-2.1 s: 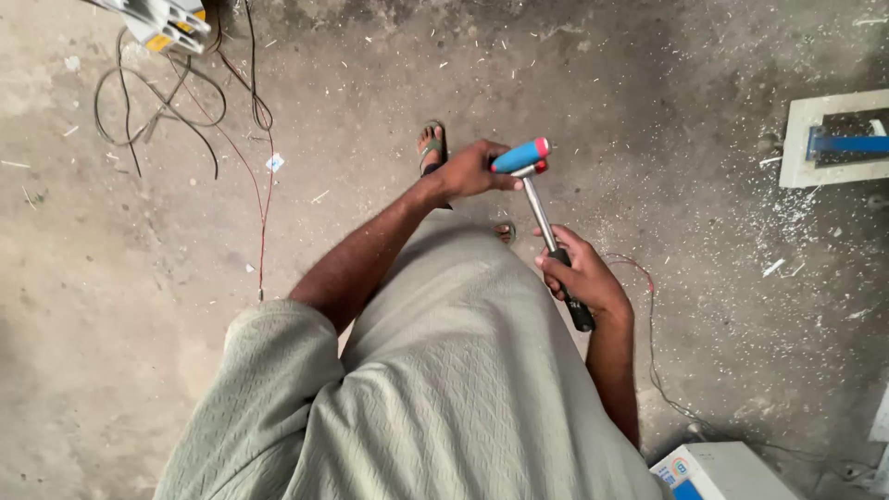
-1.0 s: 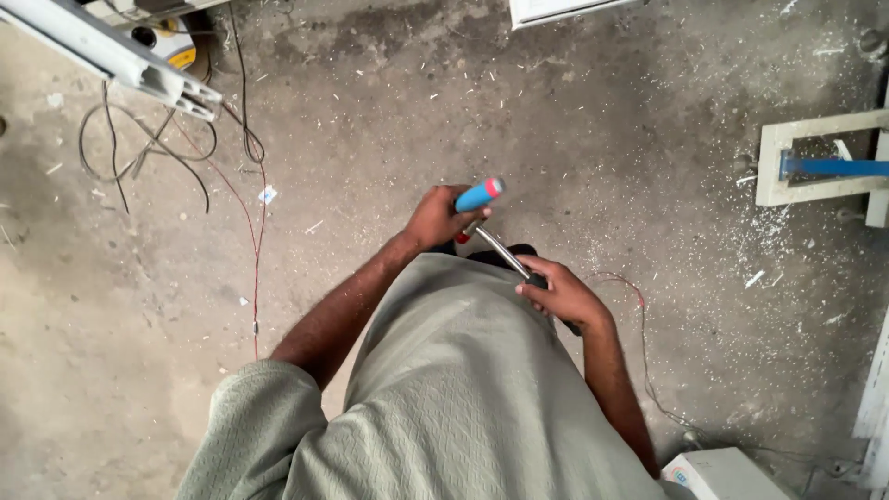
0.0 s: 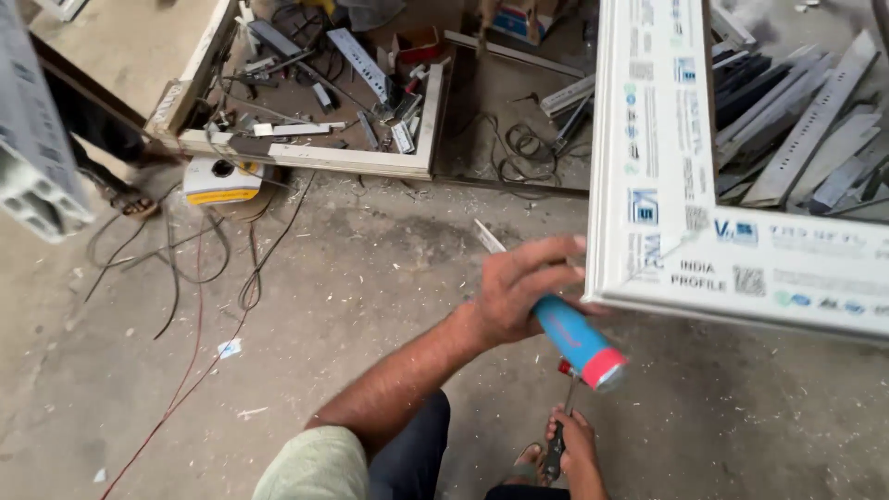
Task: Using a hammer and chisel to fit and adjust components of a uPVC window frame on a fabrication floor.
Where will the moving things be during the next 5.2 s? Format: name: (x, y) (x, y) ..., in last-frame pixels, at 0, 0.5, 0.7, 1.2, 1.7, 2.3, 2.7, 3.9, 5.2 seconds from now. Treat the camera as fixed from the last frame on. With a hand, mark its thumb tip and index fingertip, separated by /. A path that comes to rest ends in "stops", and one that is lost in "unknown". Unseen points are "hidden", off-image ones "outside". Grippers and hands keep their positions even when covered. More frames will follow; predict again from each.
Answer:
chisel with blue and pink handle: (556, 317) (527, 222) (550, 257) (539, 398) outside outside outside (855, 449) hidden
mallet with red tips and black grip: (564, 417) (593, 392) (594, 358) (571, 402) (567, 428) (663, 431) outside outside outside
left hand: (597, 307)/(580, 268) (579, 236)/(559, 198) (586, 259)/(587, 241) (599, 373)/(591, 349) outside (863, 467)/outside outside (824, 452)/(866, 449) (862, 442)/(880, 420)
right hand: (555, 406)/(556, 402) (576, 398)/(590, 373) (573, 372)/(583, 349) (574, 384)/(574, 374) (598, 385)/(597, 378) (629, 422)/(661, 414) outside outside outside

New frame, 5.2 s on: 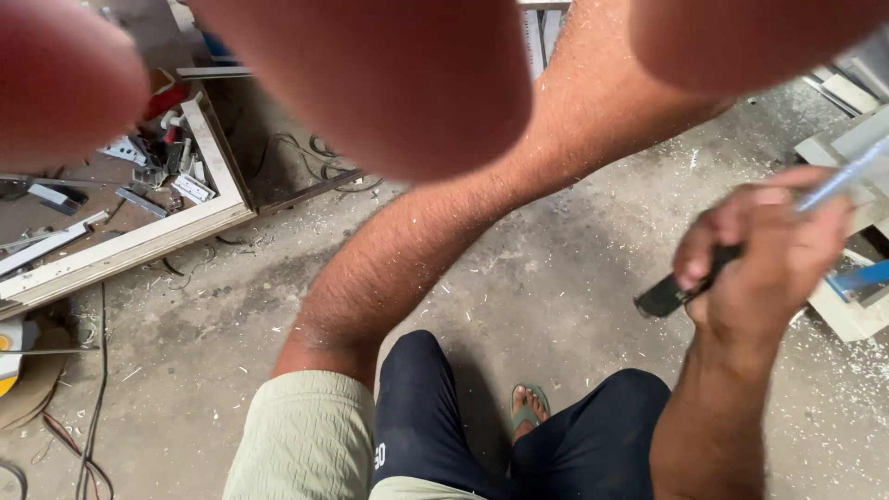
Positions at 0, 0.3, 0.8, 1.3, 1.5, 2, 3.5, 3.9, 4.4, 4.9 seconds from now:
mallet with red tips and black grip: (806, 206) (658, 295) (653, 233) (613, 265) (612, 266) (610, 270) (609, 266) (626, 253) (794, 184) (762, 186)
left hand: (786, 33)/outside (740, 50)/(754, 0) (726, 32)/outside (702, 11)/outside (700, 13)/outside (702, 37)/outside (739, 30)/outside (744, 15)/outside (748, 11)/outside outside
right hand: (799, 190)/(795, 190) (747, 199)/(743, 204) (628, 243)/(636, 242) (603, 263)/(608, 269) (601, 264)/(606, 271) (599, 268)/(603, 272) (595, 268)/(595, 268) (605, 255)/(610, 248) (730, 208)/(741, 195) (724, 213)/(729, 207)

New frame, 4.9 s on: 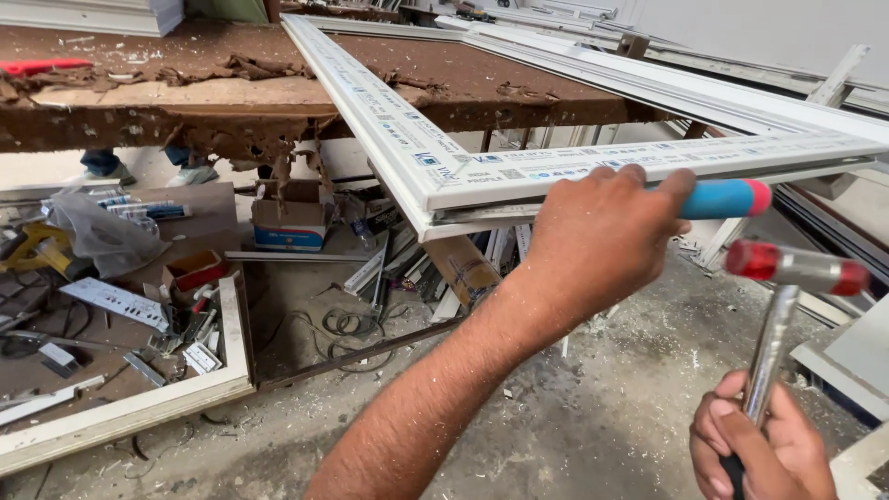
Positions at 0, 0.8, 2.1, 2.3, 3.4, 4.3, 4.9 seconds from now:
chisel with blue and pink handle: (702, 200) (710, 218) (799, 269) (770, 250) (652, 193) (718, 261) (691, 218)
mallet with red tips and black grip: (760, 382) (858, 408) (827, 432) (831, 439) (706, 391) (842, 464) (689, 405)
left hand: (685, 230)/(684, 194) (696, 246)/(701, 198) (779, 310)/(813, 224) (745, 286)/(763, 208) (645, 227)/(655, 187) (703, 287)/(740, 224) (677, 257)/(701, 190)
right hand: (734, 408)/(737, 403) (792, 409)/(815, 399) (758, 442)/(776, 435) (791, 451)/(811, 446) (674, 430)/(679, 414) (786, 450)/(807, 439) (674, 431)/(684, 419)

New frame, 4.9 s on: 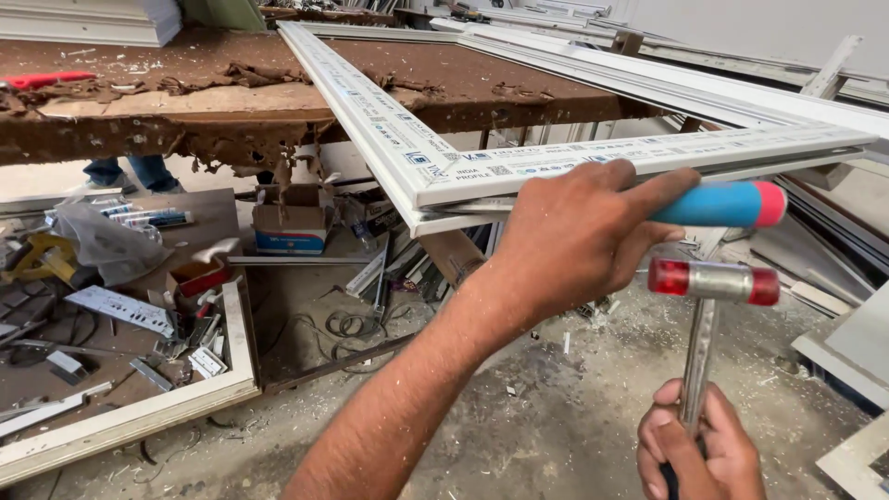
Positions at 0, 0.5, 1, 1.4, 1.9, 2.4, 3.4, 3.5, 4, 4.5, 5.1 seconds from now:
chisel with blue and pink handle: (688, 206) (725, 252) (707, 246) (696, 237) (502, 335) (370, 267) (753, 375) (718, 334) (706, 283) (699, 278) (682, 280)
mallet with red tips and black grip: (693, 389) (832, 432) (805, 399) (786, 401) (837, 446) (683, 475) outside (684, 481) outside outside outside
left hand: (676, 243)/(696, 178) (706, 285)/(735, 221) (693, 271)/(716, 216) (681, 262)/(703, 207) (528, 293)/(492, 297) (412, 237)/(407, 216) (704, 363)/(776, 365) (688, 336)/(748, 326) (659, 288)/(723, 281) (638, 285)/(700, 260) (619, 270)/(678, 249)
right hand: (680, 415)/(689, 403) (771, 423)/(796, 422) (731, 412)/(748, 403) (732, 404)/(744, 399) (774, 447)/(796, 442) (661, 487)/(668, 477) (658, 494)/(664, 495) (658, 493)/(664, 490) outside/(728, 489) unknown

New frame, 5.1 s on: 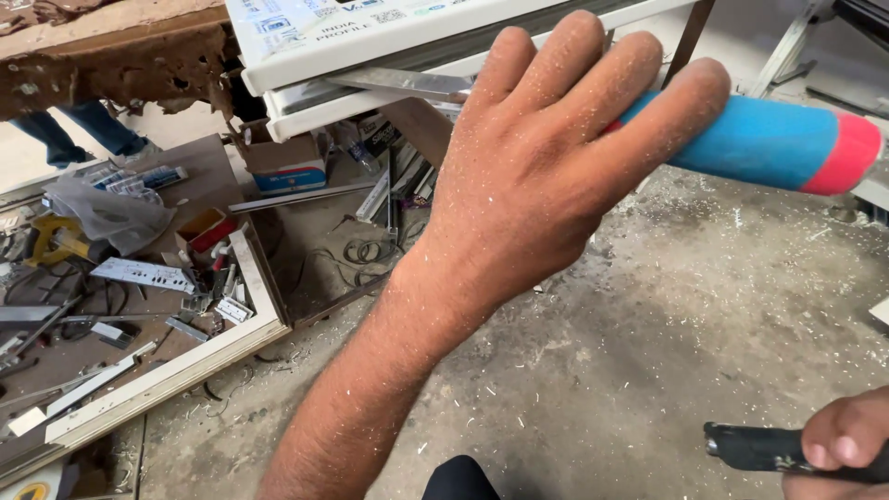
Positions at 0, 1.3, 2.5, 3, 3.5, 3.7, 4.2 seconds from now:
chisel with blue and pink handle: (694, 132) (635, 156) (622, 118) (571, 146) (560, 146) (571, 142) (594, 168)
mallet with red tips and black grip: (785, 451) (775, 356) (818, 431) (785, 414) (759, 360) (692, 413) (746, 328)
left hand: (603, 136)/(685, 83) (599, 157)/(647, 144) (585, 135)/(658, 96) (540, 155)/(614, 123) (541, 156)/(599, 131) (542, 137)/(605, 130) (588, 175)/(624, 150)
right hand: (877, 428)/(856, 428) (733, 361)/(718, 383) (842, 373)/(813, 387) (826, 376)/(757, 408) (728, 373)/(708, 367) (773, 409)/(739, 399) (695, 354)/(683, 358)

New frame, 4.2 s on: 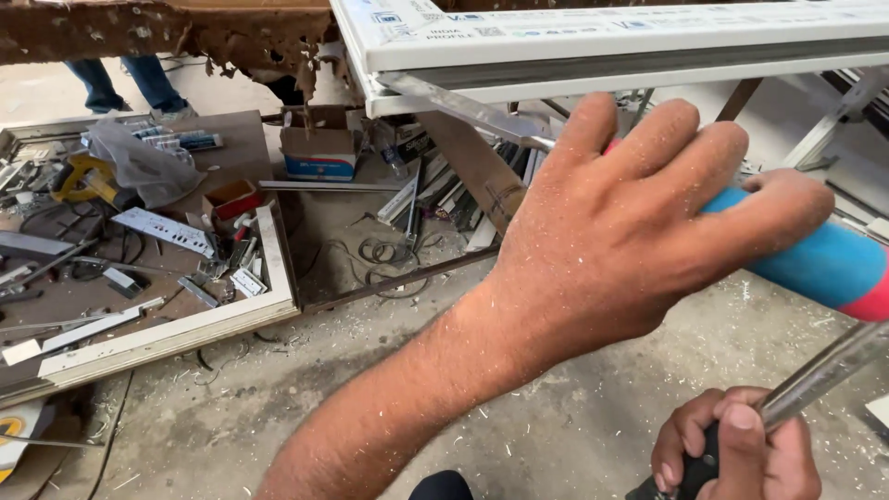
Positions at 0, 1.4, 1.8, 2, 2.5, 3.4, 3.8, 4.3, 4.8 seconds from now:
chisel with blue and pink handle: (729, 208) (713, 184) (717, 181) (711, 175) (688, 207) (737, 244) (753, 224) (719, 157) (393, 252)
mallet with red tips and black grip: (799, 389) (803, 395) (798, 429) (822, 426) (805, 416) (768, 478) (745, 474) (750, 373) (746, 380)
left hand: (713, 214)/(776, 197) (696, 197)/(776, 165) (698, 190)/(792, 158) (690, 173)/(788, 157) (649, 184)/(714, 151) (704, 207)/(780, 196) (714, 177)/(811, 161) (629, 117)/(703, 87) (417, 162)/(412, 141)
right hand: (744, 405)/(726, 408) (731, 409)/(706, 433) (747, 430)/(725, 429) (780, 407)/(754, 405) (760, 411)/(747, 413) (819, 456)/(754, 456) (800, 465)/(785, 447) (721, 401)/(703, 410) (720, 391)/(708, 406)

